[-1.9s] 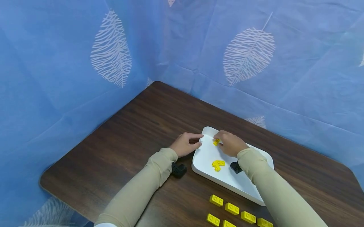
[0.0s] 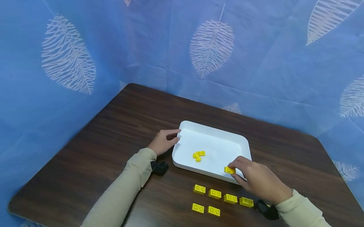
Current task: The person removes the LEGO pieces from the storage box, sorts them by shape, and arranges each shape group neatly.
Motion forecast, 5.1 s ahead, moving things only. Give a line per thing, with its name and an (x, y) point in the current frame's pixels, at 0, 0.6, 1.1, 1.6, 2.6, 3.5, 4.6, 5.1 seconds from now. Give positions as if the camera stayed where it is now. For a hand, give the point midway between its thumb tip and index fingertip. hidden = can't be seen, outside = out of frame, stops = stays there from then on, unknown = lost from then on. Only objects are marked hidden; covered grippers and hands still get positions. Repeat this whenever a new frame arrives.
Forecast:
yellow LEGO brick: (230, 170) (234, 214) (231, 216) stops
yellow LEGO brick: (201, 153) (201, 153) (201, 153) (201, 153) (201, 153) (216, 153) (248, 219) (247, 219)
right hand: (234, 175) (239, 218) (238, 214) (238, 179) (209, 151) (221, 156) (255, 226) (250, 190)

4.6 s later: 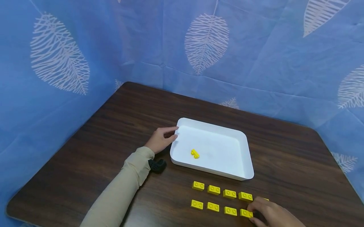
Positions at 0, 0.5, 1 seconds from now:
right hand: (253, 220) (248, 185) (212, 159)

